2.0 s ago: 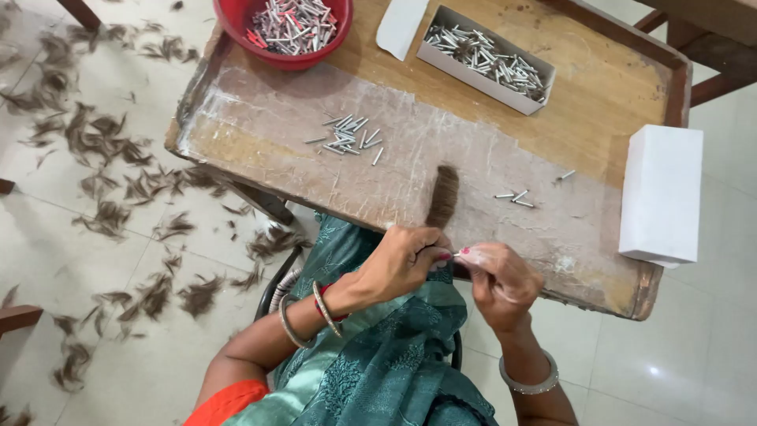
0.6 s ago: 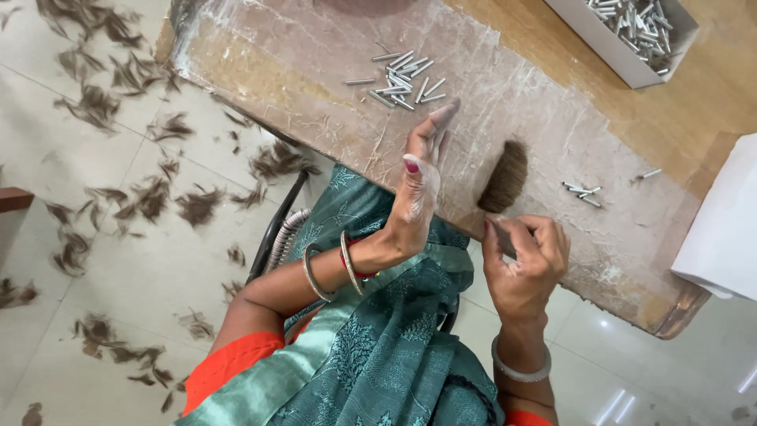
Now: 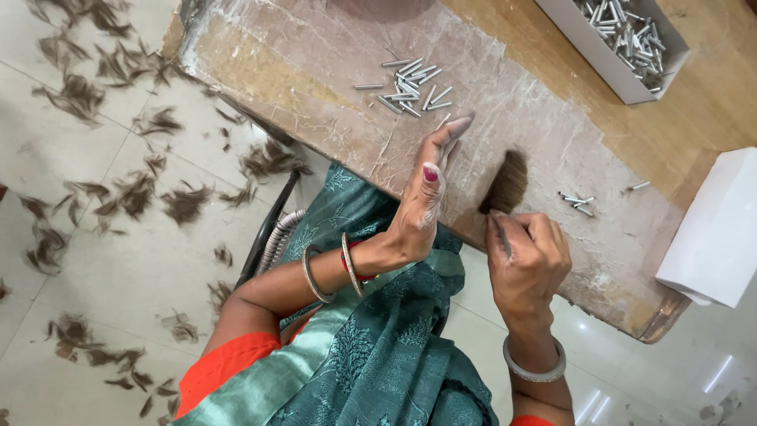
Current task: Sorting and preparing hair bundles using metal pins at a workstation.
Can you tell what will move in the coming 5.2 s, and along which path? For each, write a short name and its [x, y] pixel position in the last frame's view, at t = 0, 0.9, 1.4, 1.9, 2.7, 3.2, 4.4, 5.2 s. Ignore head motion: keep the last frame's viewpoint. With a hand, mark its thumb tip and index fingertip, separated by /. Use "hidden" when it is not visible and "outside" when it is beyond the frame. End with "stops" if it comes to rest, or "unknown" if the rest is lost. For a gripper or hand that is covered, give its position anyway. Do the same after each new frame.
small tuft of brown hair: hidden [481, 227] [510, 258] [514, 252] [533, 258] [546, 277] [552, 266] [530, 255]
left hand: [427, 170]/[461, 121] [468, 229]/[471, 215] [498, 274]/[520, 255] [503, 244]/[507, 238] [517, 254]/[520, 259] [492, 246]/[507, 232] [532, 276]/[556, 269] [519, 252]/[520, 255]
right hand: [490, 220]/[499, 217] [483, 234]/[494, 235] [510, 267]/[507, 260] [506, 262]/[507, 255] [537, 260]/[539, 264] [570, 287]/[568, 281] [533, 266]/[536, 250] [523, 263]/[530, 261]

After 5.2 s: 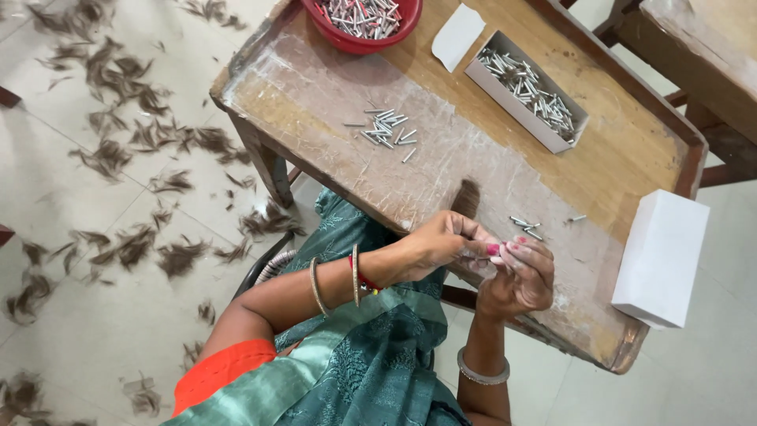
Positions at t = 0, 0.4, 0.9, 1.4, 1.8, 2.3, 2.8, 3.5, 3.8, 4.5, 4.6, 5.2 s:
small silver metal tube: [408, 155] [435, 185] [478, 233] [499, 260] [498, 258] [492, 260] [479, 248] [480, 236] [483, 233] [488, 238] [486, 237] [482, 228]
small tuft of brown hair: [502, 247] [504, 250] [506, 254] [508, 257] [507, 257] [500, 260] [503, 251] [506, 239] [507, 233] hidden hidden hidden
left hand: [492, 248]/[494, 252] [403, 164]/[404, 164] [491, 250]/[496, 233] [496, 254]/[505, 247] [495, 249]/[502, 245] [487, 248]/[495, 249] [482, 237]/[486, 232] [479, 230]/[477, 225] [479, 226]/[475, 221] [484, 230]/[478, 223] [482, 231]/[478, 223] [475, 219]/[475, 215]
right hand: [495, 252]/[501, 250] [534, 260]/[529, 263] [528, 264]/[527, 268] [512, 264]/[519, 265] [515, 262]/[517, 258] [510, 260]/[511, 260] [498, 246]/[500, 247] [488, 240]/[494, 230] [534, 247]/[556, 215] [509, 247]/[508, 227] [514, 252]/[511, 229] [497, 251]/[530, 208]

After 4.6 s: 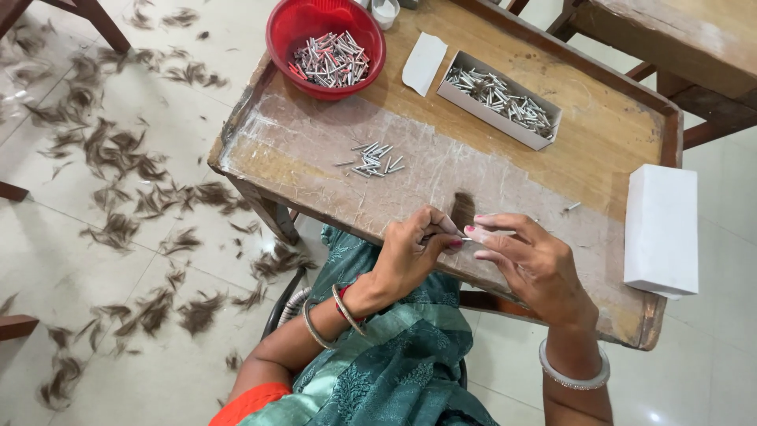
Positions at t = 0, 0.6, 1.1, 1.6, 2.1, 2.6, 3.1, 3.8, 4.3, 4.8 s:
small silver metal tube: [465, 239] [461, 231] [482, 246] [543, 244] stops
small tuft of brown hair: hidden hidden hidden hidden hidden hidden hidden [445, 230] [465, 255] [463, 269]
left hand: [454, 236]/[448, 229] [445, 226]/[444, 222] [469, 238]/[473, 226] [442, 221]/[449, 184] [395, 207]/[407, 163] [398, 208]/[412, 170] [400, 209]/[416, 172] [439, 235]/[446, 221] [450, 270]/[463, 232] [454, 276]/[463, 267]
right hand: [483, 251]/[474, 231] [470, 252]/[489, 208] [494, 248]/[502, 244] [518, 249]/[507, 203] [519, 267]/[516, 229] [450, 242]/[456, 238] [458, 233]/[465, 222] [449, 236]/[454, 229] [473, 259]/[477, 258] [465, 280]/[472, 286]

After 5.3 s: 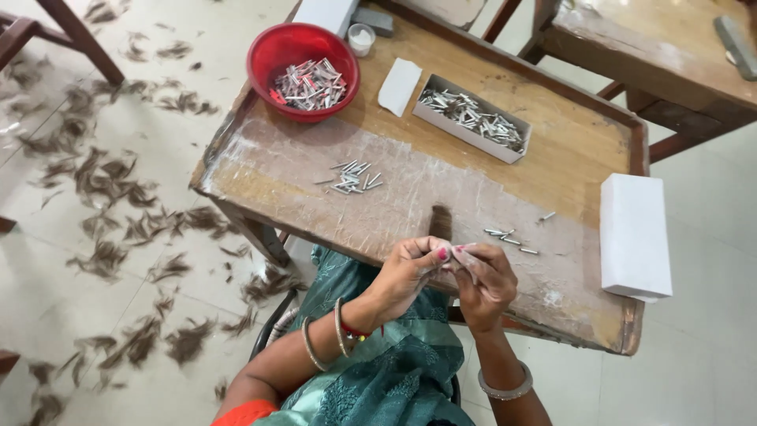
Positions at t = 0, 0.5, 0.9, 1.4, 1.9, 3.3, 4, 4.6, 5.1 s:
small silver metal tube: hidden hidden hidden [489, 240] [487, 292] [470, 287] [467, 290] [454, 286] [450, 273]
small tuft of brown hair: [451, 252] [475, 262] [496, 268] [489, 263] [483, 287] [477, 280] [472, 288] hidden hidden
left hand: [444, 250]/[452, 255] [465, 263]/[469, 267] [366, 170]/[366, 172] [476, 251]/[478, 243] [465, 316]/[486, 301] [463, 281]/[462, 269] [456, 288]/[463, 285] [439, 282]/[448, 280] [439, 269]/[444, 268]
right hand: [454, 259]/[460, 250] [490, 258]/[485, 266] [511, 261]/[511, 265] [509, 262]/[506, 264] [482, 302]/[478, 284] [490, 285]/[492, 288] [478, 292]/[481, 289] [470, 281]/[466, 282] [458, 273]/[455, 267]

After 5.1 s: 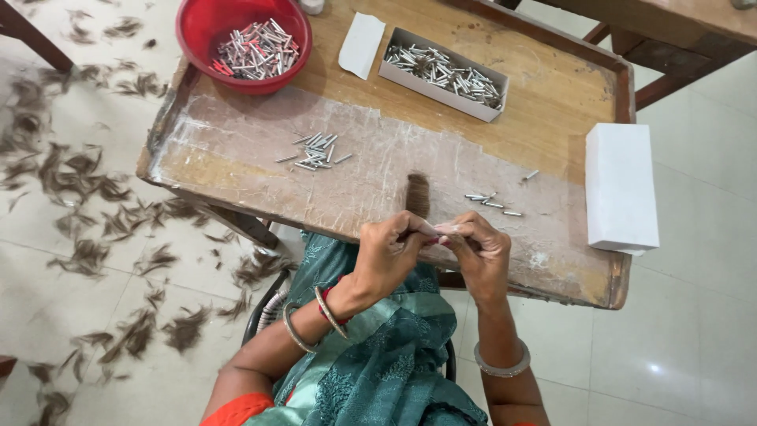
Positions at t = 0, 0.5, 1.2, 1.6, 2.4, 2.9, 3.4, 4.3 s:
small silver metal tube: [435, 234] [431, 224] [431, 224] [429, 221] [436, 228] [443, 238] [446, 234] [450, 242]
left hand: [424, 231]/[428, 230] [419, 225]/[414, 217] [424, 225]/[416, 216] [422, 221]/[414, 211] [426, 227]/[429, 223] [431, 236]/[435, 233] [434, 236]/[438, 234] [440, 236]/[445, 242]
right hand: [443, 234]/[440, 228] [444, 230]/[451, 199] [452, 231]/[437, 222] [447, 230]/[435, 212] [453, 232]/[441, 224] [460, 234]/[450, 233] [466, 234]/[456, 230] [457, 242]/[460, 237]

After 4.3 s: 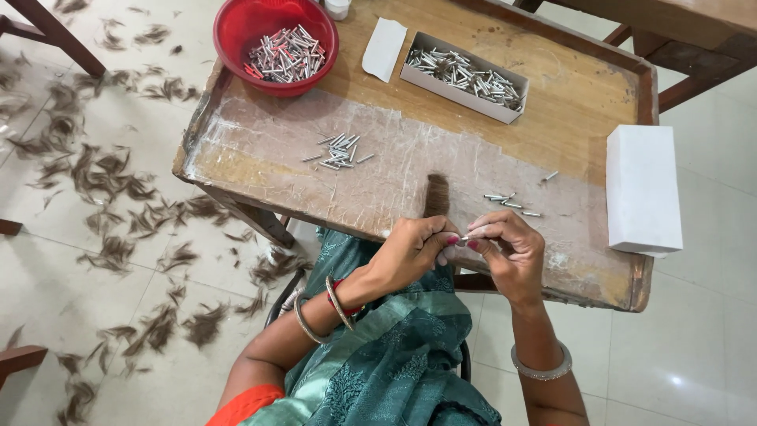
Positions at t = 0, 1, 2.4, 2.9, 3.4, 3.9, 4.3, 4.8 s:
brown hair bundle: [436, 196] [436, 196] [436, 196] [436, 196] [436, 196] [436, 196] [436, 196] [454, 230]
small silver metal tube: [462, 241] [464, 251] [597, 193] stops
left hand: [453, 236]/[457, 241] [451, 250]/[458, 245] [369, 231]/[378, 225] [279, 234]/[284, 228] [404, 171]/[417, 152] [367, 163]/[375, 140] [398, 194]/[403, 183] [449, 218]/[446, 180]

